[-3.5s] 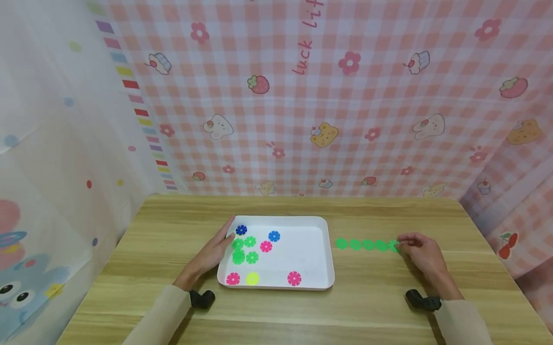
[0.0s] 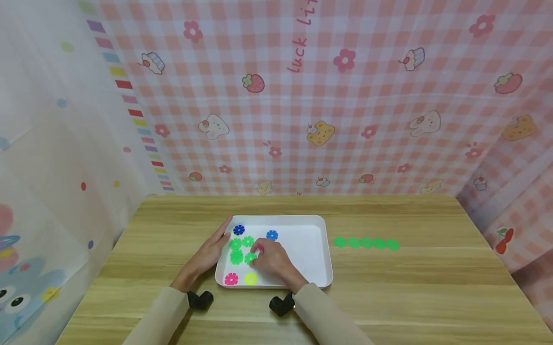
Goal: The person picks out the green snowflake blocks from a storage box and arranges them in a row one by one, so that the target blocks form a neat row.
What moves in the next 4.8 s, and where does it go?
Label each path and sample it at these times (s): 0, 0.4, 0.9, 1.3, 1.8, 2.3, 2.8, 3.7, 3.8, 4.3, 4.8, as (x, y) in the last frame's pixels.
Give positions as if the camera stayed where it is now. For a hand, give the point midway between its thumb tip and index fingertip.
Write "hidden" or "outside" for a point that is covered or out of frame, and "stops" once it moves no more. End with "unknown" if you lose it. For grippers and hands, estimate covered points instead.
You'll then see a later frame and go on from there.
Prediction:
green snowflake block: (251, 259) (250, 261) (251, 257) (254, 256) (275, 239) (309, 231) (352, 232) (409, 241) (408, 242) stops
right hand: (251, 256) (251, 258) (252, 253) (255, 250) (275, 234) (307, 226) (349, 226) (403, 235) stops

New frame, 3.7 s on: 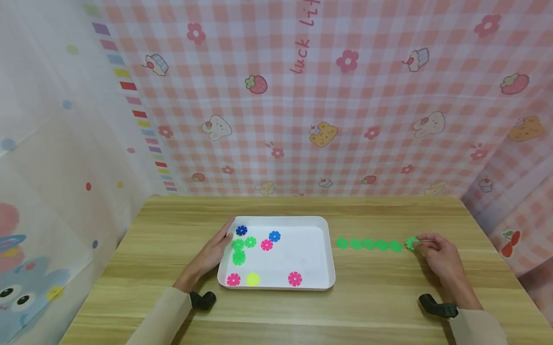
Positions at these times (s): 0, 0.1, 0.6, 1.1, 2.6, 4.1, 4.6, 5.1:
right hand: (407, 237) (406, 238) (404, 239) (405, 240) (302, 214) (250, 239) stops

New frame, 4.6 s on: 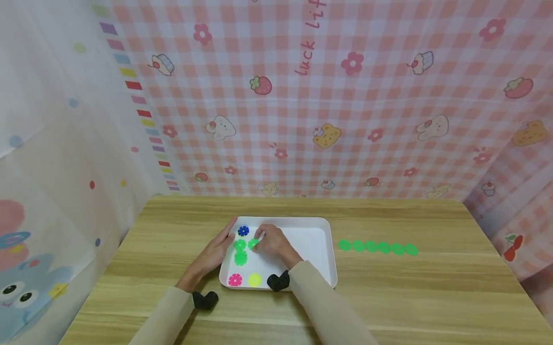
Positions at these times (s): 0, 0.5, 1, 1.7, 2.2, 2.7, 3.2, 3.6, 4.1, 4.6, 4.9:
green snowflake block: (253, 244) (253, 245) (257, 244) (267, 234) (295, 226) (334, 222) (386, 227) (417, 237) (425, 248) stops
right hand: (254, 242) (255, 241) (258, 239) (266, 229) (293, 222) (332, 218) (381, 221) (410, 230) (420, 241) stops

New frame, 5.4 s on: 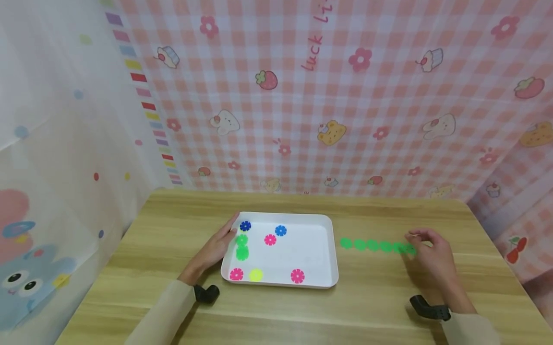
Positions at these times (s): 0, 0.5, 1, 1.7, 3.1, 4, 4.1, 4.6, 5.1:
green snowflake block: (243, 251) (243, 251) (243, 251) (242, 251) (247, 244) (332, 225) (347, 224) (417, 232) (441, 243)
right hand: (399, 230) (325, 229) (271, 238) (242, 249) (250, 243) (329, 220) (344, 218) (410, 226) (434, 236)

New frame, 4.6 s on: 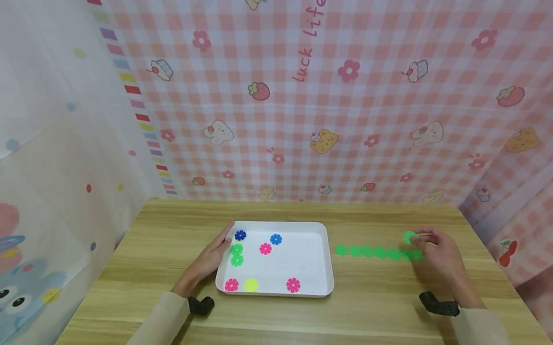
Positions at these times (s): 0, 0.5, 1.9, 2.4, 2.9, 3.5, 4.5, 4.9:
green snowflake block: (410, 238) (434, 249) (432, 255) stops
right hand: (404, 231) (428, 241) (430, 245) (402, 228) (322, 226) (251, 242) (238, 247) (239, 247)

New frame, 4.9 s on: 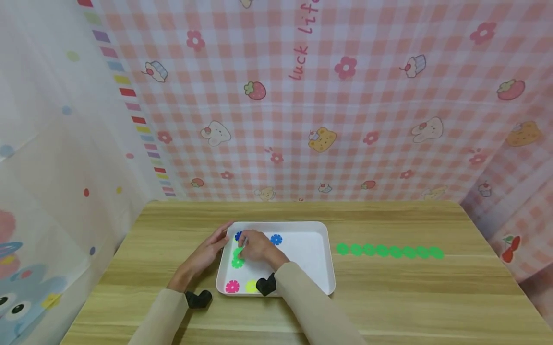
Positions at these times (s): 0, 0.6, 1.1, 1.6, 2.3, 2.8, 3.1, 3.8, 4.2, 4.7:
green snowflake block: (239, 253) (247, 248) (265, 236) (294, 229) (369, 223) (430, 230) (446, 240) (451, 250) stops
right hand: (240, 248) (248, 241) (265, 232) (293, 224) (365, 217) (423, 225) (436, 235) (443, 246) stops

